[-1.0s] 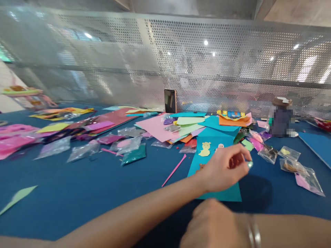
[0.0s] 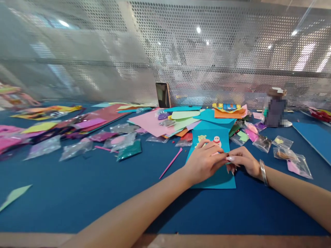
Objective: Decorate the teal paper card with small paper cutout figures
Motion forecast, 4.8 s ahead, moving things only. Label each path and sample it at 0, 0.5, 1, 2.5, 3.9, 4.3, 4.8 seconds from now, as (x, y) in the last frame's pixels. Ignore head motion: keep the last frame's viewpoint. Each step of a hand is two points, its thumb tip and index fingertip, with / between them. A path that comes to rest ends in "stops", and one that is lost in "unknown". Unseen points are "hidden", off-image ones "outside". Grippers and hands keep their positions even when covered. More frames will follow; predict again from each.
left hand: (227, 161)/(226, 158) (223, 157)/(221, 157) (224, 160)/(226, 154) (223, 158)/(225, 156) (222, 159)/(214, 165) (222, 163)/(216, 167) (225, 168)/(214, 171)
right hand: (226, 160)/(233, 171) (220, 158)/(223, 167) (220, 160)/(221, 164) (219, 158)/(224, 169) (221, 166)/(219, 160) (219, 166)/(222, 167) (220, 169)/(226, 172)

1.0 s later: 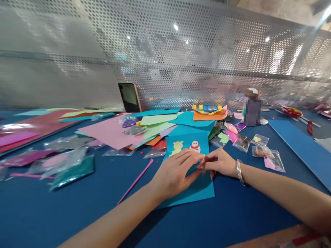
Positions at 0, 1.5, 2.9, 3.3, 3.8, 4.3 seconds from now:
left hand: (202, 167)/(204, 161) (200, 166)/(203, 162) (199, 168)/(191, 174) (199, 171)/(193, 176) (202, 177)/(191, 182) (200, 173)/(192, 182)
right hand: (196, 169)/(199, 172) (195, 167)/(203, 177) (197, 176)/(197, 168) (196, 175)/(201, 175) (197, 179)/(205, 180) (210, 171)/(205, 173)

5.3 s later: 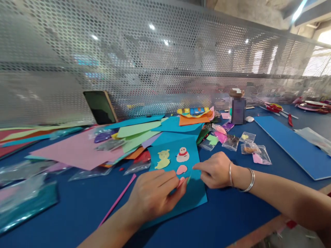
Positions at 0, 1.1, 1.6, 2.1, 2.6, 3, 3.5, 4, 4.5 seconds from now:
left hand: (185, 177)/(174, 193) (190, 177)/(178, 190) (196, 184)/(189, 185) (195, 180)/(185, 187) (193, 184)/(187, 191) (190, 185)/(183, 194) (194, 182)/(188, 187) (192, 172)/(188, 177) (191, 172)/(191, 172)
right hand: (203, 170)/(197, 171) (205, 173)/(192, 161) (203, 183)/(190, 178) (201, 184)/(192, 185) (200, 185)/(191, 187) (197, 182)/(192, 184) (199, 180)/(201, 186) (198, 175)/(202, 181) (199, 167)/(197, 169)

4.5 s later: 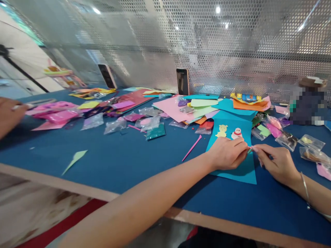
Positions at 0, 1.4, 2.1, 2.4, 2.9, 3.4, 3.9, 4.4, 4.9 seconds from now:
left hand: (248, 151)/(243, 152) (255, 166)/(244, 159) (252, 162)/(241, 158) (250, 162)/(243, 162) (251, 162)/(243, 160) (249, 159)/(240, 163) (256, 175)/(243, 170) (251, 160)/(239, 167) (247, 161)/(238, 165)
right hand: (256, 150)/(250, 152) (248, 159)/(259, 173) (250, 154)/(249, 163) (251, 156)/(251, 167) (251, 155)/(252, 172) (249, 173)/(250, 173) (246, 172)/(253, 178) (249, 173)/(247, 173) (246, 165)/(247, 170)

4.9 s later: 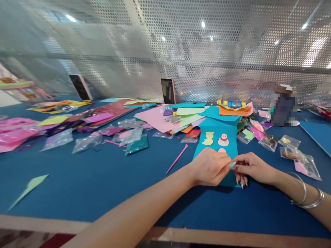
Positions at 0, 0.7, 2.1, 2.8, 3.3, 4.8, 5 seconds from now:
left hand: (231, 166)/(224, 171) (235, 164)/(225, 167) (240, 171)/(227, 168) (234, 163)/(222, 171) (236, 171)/(223, 175) (231, 168)/(236, 157) (237, 166)/(236, 153)
right hand: (229, 170)/(232, 174) (230, 158)/(234, 170) (231, 159)/(237, 171) (232, 155)/(235, 177) (228, 167)/(233, 178) (230, 184)/(234, 140) (236, 178)/(238, 134)

